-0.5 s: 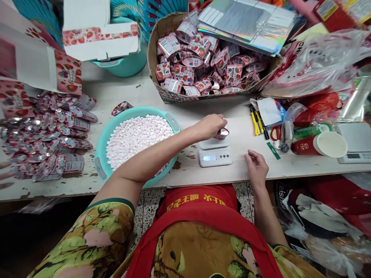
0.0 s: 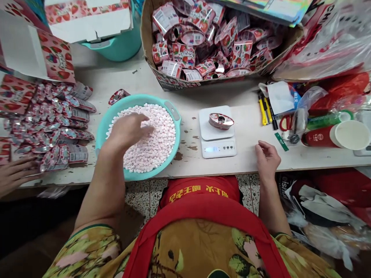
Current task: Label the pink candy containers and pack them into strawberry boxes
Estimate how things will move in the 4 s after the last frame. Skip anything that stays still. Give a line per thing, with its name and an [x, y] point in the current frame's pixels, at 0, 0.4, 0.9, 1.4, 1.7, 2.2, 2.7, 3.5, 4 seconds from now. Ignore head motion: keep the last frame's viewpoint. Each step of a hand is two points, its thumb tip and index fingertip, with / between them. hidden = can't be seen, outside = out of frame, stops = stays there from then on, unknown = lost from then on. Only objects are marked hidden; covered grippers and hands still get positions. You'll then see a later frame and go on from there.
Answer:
pink strawberry candy container: [221, 121] [221, 121] [221, 121] [221, 121] [221, 115] [164, 88] [132, 82] [133, 87] [133, 87]
pink strawberry candy container: hidden hidden hidden hidden hidden hidden [249, 69] [203, 120] [159, 124]
left hand: [155, 123]/[152, 120] [138, 121]/[142, 125] [193, 114]/[185, 118] [222, 120]/[223, 122] [211, 116]/[213, 118] [154, 89]/[161, 95] [137, 79]/[133, 84] [158, 116]/[157, 116] [142, 115]/[141, 122]
right hand: [256, 147]/[258, 144] [253, 145]/[255, 142] [254, 144]/[255, 141] [259, 139]/[259, 136] [245, 66]/[248, 61] unknown

